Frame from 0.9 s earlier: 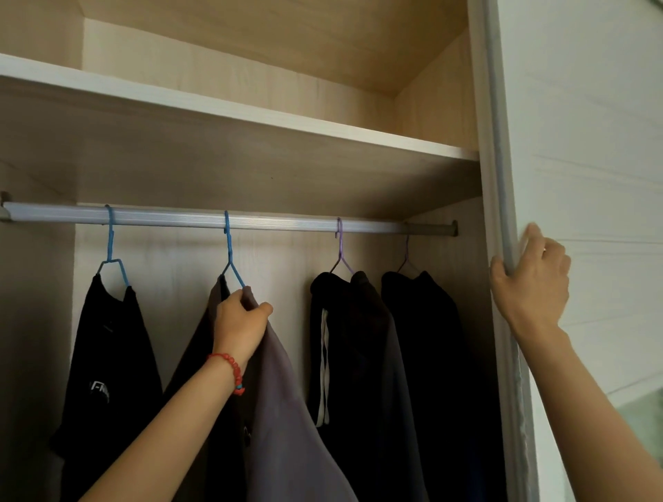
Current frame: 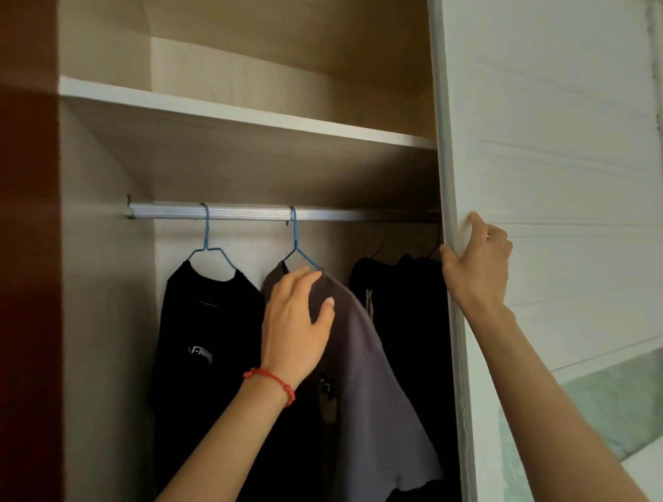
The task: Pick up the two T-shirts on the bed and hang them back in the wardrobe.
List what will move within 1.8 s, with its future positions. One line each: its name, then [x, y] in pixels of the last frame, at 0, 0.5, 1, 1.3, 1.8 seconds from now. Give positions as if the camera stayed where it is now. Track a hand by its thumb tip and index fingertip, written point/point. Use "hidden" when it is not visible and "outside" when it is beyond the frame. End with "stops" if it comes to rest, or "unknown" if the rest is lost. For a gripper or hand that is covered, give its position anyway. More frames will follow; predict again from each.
white sliding wardrobe door: [559, 243] [467, 267] [344, 250] [289, 259] [253, 266]
gray T-shirt on a blue hanger: [352, 388] [140, 492] hidden hidden hidden
left hand: [329, 293]/[320, 266] [73, 292]/[105, 243] outside outside outside
right hand: [443, 243]/[473, 213] [335, 249]/[357, 213] [188, 258]/[228, 220] [119, 271]/[157, 234] [71, 277]/[96, 238]

